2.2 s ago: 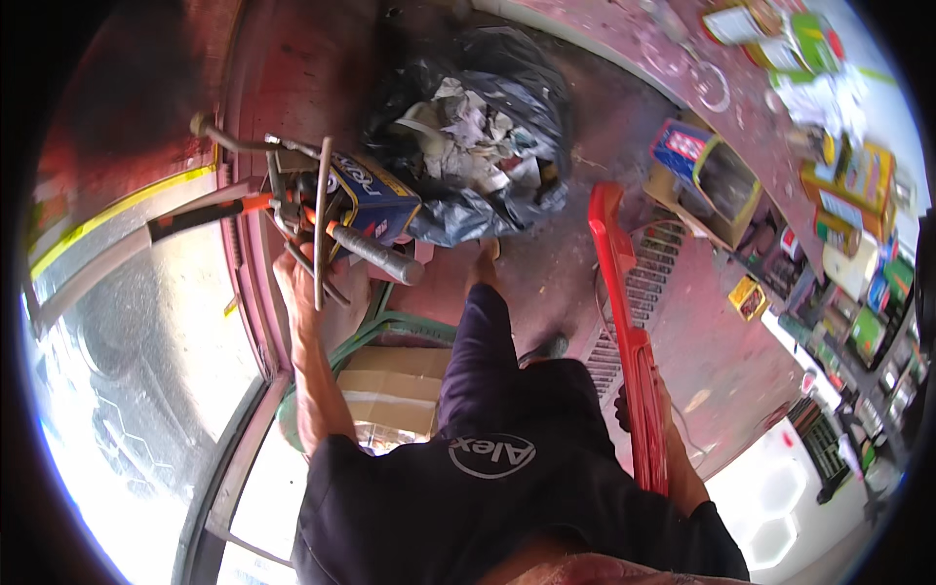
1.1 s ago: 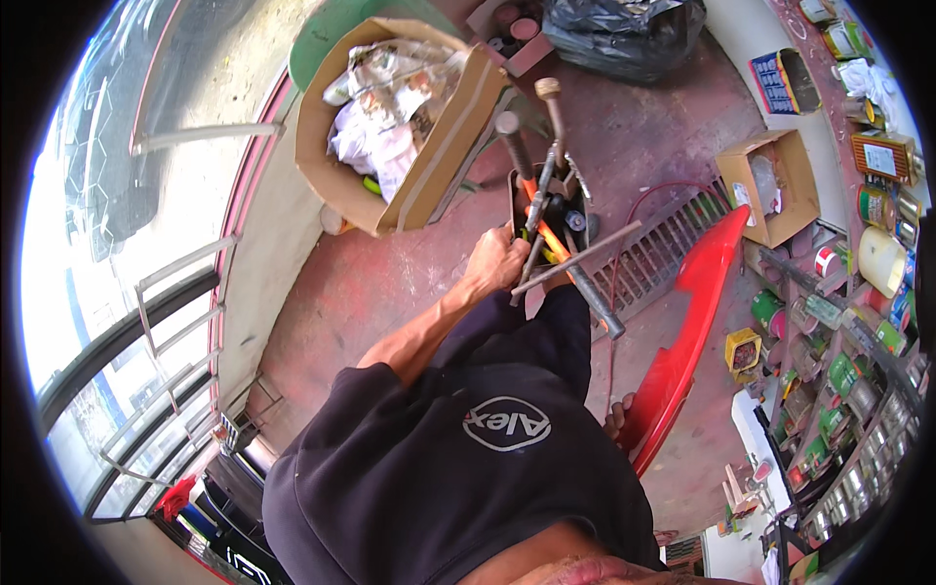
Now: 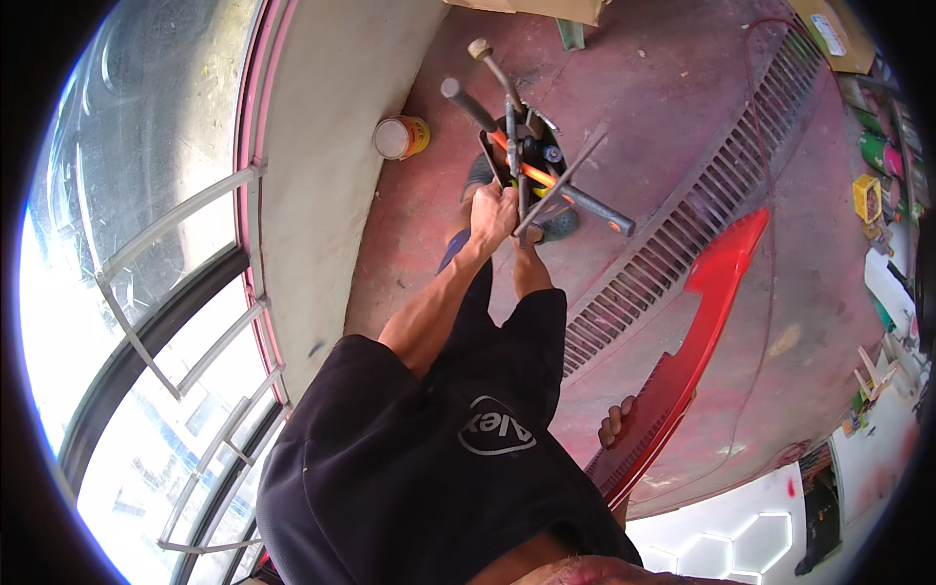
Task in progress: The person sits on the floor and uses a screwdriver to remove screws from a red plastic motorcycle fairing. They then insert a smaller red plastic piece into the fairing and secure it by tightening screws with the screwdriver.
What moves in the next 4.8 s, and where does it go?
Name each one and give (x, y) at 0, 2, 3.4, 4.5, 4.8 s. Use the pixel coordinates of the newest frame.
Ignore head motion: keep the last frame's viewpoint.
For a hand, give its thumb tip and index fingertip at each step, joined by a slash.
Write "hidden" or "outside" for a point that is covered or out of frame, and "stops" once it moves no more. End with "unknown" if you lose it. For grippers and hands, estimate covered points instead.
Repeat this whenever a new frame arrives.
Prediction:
red plastic fairing: (682, 373) (570, 313) stops
blue tin of hand tools: (526, 158) (442, 111) stops
left hand: (508, 190)/(515, 192) (429, 157)/(436, 160) (457, 132)/(456, 118) (446, 126)/(446, 125) (452, 125)/(447, 126)
right hand: (649, 413)/(626, 408) (561, 357)/(527, 356) (558, 362)/(529, 358) (570, 363)/(537, 359) (569, 362)/(536, 358)

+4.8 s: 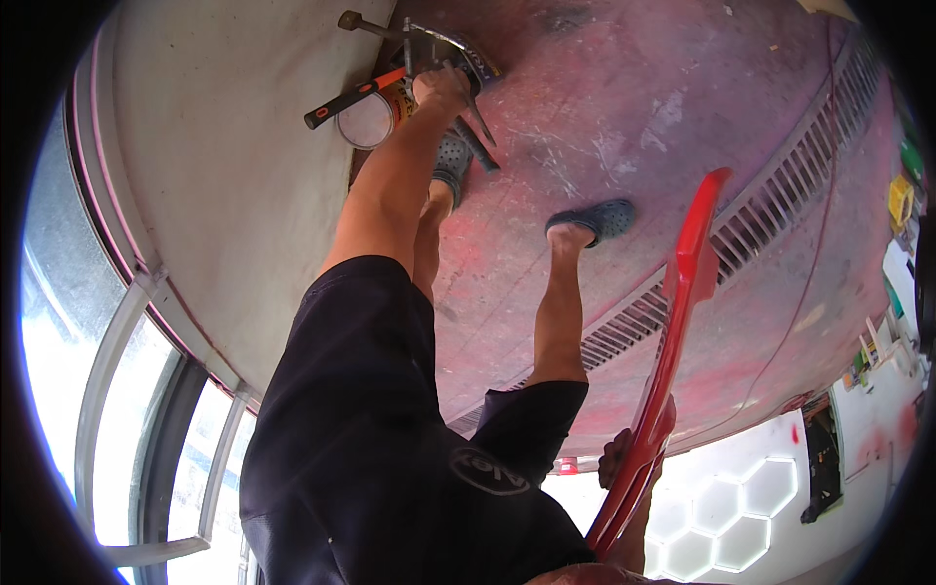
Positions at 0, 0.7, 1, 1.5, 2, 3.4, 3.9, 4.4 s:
red plastic fairing: (658, 392) (644, 400) (634, 399) (634, 414) (567, 432) (512, 403) (519, 415) (518, 421)
black and yellow screwdriver: hidden hidden hidden hidden (365, 127) (504, 572) (504, 559) (500, 552)
left hand: (460, 86)/(451, 87) (458, 96)/(451, 84) (461, 89)/(442, 80) (466, 81)/(443, 90) (374, 130)/(354, 133) (465, 581)/outside (455, 567)/outside (443, 563)/(475, 584)
right hand: (663, 452)/(624, 447) (649, 451)/(612, 446) (639, 448)/(604, 440) (642, 446)/(608, 437) (622, 430)/(593, 412) (582, 380)/(576, 349) (583, 402)/(577, 354) (586, 409)/(575, 364)

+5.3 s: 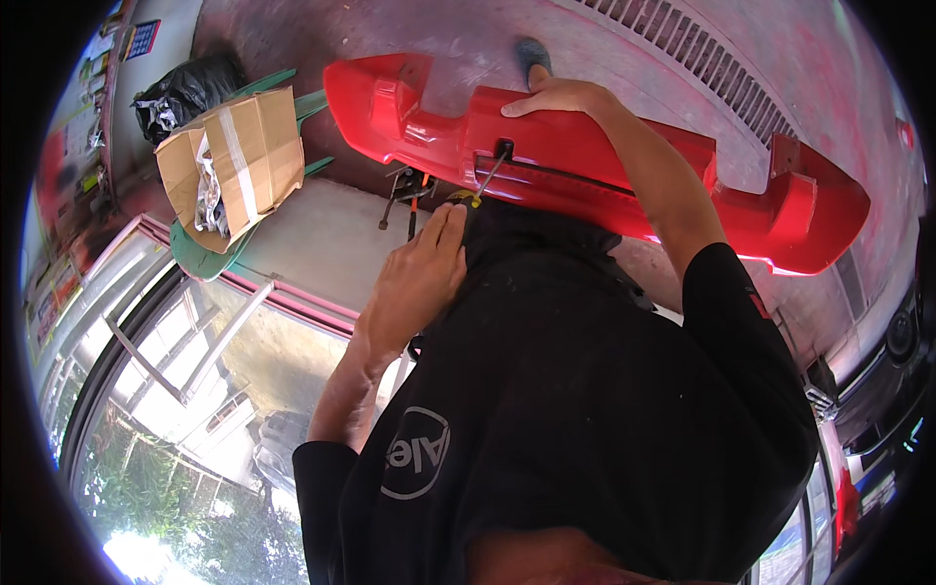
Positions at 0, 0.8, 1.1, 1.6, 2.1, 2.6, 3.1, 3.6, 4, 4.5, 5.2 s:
red plastic fairing: (579, 158) (585, 154) (583, 153) (565, 140) (559, 138) (557, 134) (552, 128) (548, 124) (533, 113) stops
black and yellow screwdriver: (475, 199) (464, 176) (460, 171) (458, 138) (437, 133) (439, 123) (429, 110) (427, 108) (494, 201) (540, 211) (536, 209)
left hand: (460, 250)/(459, 208) (452, 205)/(424, 176) (446, 188)/(417, 152) (443, 147)/(420, 110) (417, 138)/(396, 115) (424, 134)/(392, 110) (414, 122)/(376, 95) (400, 113)/(378, 120) (453, 233)/(428, 211) (522, 243)/(505, 217) (514, 252)/(507, 219)
right hand: (508, 114)/(531, 105) (520, 101)/(545, 89) (519, 97)/(539, 91) (504, 81)/(529, 78) (509, 73)/(523, 84) (507, 72)/(522, 81) (502, 65)/(519, 71) (500, 54)/(515, 59) (500, 49)/(516, 52) (515, 48)/(525, 58) (517, 47)/(524, 62)

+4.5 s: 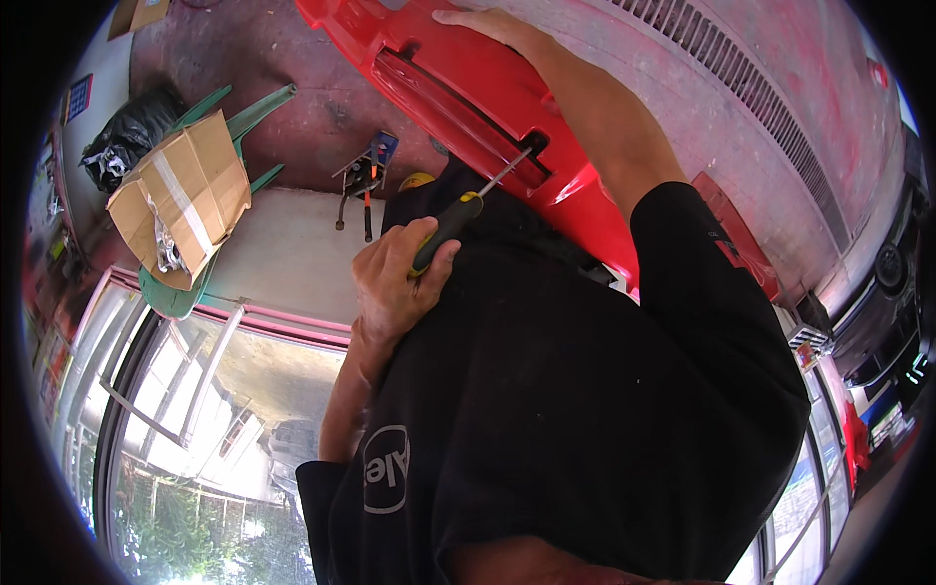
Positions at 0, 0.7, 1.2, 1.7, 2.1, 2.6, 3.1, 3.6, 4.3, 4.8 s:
red plastic fairing: (471, 91) (469, 91) (466, 94) (466, 92) (465, 98) (454, 94) stops
black and yellow screwdriver: (468, 205) (465, 202) (467, 196) (462, 199) (458, 194) (462, 197) (444, 189) (449, 194) (445, 192) (437, 184)
left hand: (455, 242)/(429, 220) (451, 250)/(433, 220) (437, 246)/(455, 212) (452, 238)/(430, 196) (445, 241)/(426, 200) (443, 249)/(428, 208) (434, 231)/(409, 192) (441, 254)/(411, 201) (421, 246)/(412, 200) (439, 233)/(403, 183)
right hand: (434, 24)/(450, 32) (437, 22)/(450, 35) (433, 23)/(444, 38) (435, 20)/(449, 33) (433, 27)/(448, 39) (419, 29)/(435, 35) (422, 29)/(439, 44) (414, 31)/(436, 43) (410, 35)/(430, 46) (405, 37)/(425, 45)

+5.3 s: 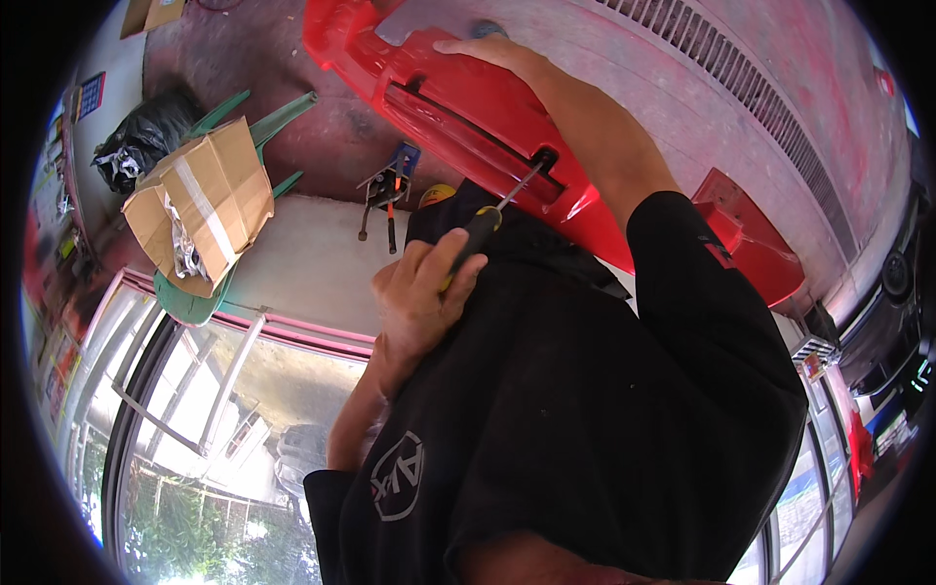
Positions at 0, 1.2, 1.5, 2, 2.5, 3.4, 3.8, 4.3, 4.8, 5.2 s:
red plastic fairing: (480, 111) (482, 113) (482, 112) (485, 112) (483, 111) (504, 107) (530, 9) outside outside outside
black and yellow screwdriver: (490, 216) (493, 213) (492, 211) (487, 207) (485, 224) outside outside outside hidden hidden
left hand: (475, 269)/(450, 222) (480, 254)/(452, 211) (475, 251)/(449, 222) (481, 244)/(446, 218) (473, 237)/(451, 221) (426, 0)/(424, 2) outside outside unknown
right hand: (440, 50)/(457, 59) (439, 49)/(459, 63) (439, 47)/(457, 62) (442, 47)/(458, 60) (441, 46)/(457, 58) (399, 82)/(429, 71) (381, 3)/outside outside unknown

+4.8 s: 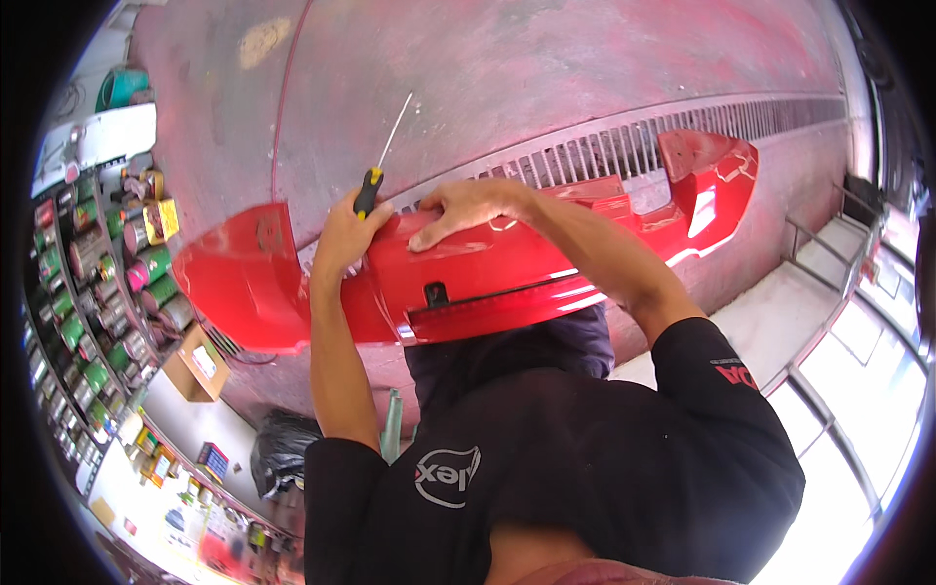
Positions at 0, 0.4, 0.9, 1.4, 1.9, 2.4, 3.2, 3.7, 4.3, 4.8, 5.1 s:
red plastic fairing: (497, 263) (487, 195) (480, 172) (495, 148) (502, 145) stops
black and yellow screwdriver: (374, 175) (390, 123) (392, 117) (413, 92) (406, 99) (414, 93) (420, 93) stops
left hand: (387, 204)/(380, 204) (403, 145)/(397, 149) (406, 134)/(397, 133) (426, 107)/(418, 108) (420, 114)/(412, 113) (427, 108)/(417, 107) stops
right hand: (419, 250)/(429, 229) (430, 170)/(444, 169) (436, 148)/(445, 148) (450, 127)/(461, 121) (554, 147)/(558, 143) (567, 145)/(570, 145) stops

